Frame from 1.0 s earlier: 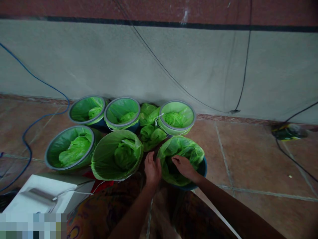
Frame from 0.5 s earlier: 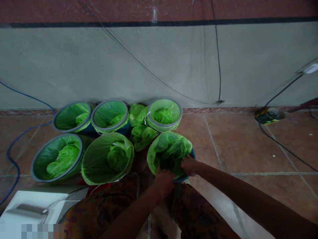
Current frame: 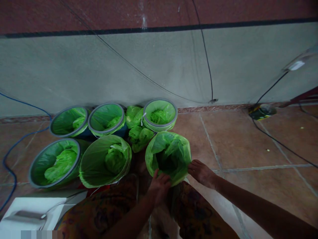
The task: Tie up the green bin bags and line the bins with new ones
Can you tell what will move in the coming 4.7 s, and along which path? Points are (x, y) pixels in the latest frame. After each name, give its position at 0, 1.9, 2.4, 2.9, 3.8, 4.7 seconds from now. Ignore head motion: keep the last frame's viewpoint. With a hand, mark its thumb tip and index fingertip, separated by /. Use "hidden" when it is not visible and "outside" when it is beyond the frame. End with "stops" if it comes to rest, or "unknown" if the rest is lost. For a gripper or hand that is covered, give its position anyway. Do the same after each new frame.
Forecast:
left hand: (169, 186)/(171, 186) (163, 156)/(160, 147) (165, 140)/(165, 136) (156, 136)/(157, 135) (158, 142)/(159, 136) (161, 141)/(161, 134)

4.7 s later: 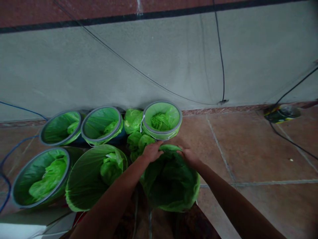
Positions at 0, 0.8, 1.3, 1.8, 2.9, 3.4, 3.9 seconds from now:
left hand: (163, 152)/(163, 143) (165, 149)/(164, 147) (159, 148)/(152, 138) (162, 150)/(164, 148) (161, 155)/(162, 144) (164, 144)/(165, 143) (160, 153)/(160, 150)

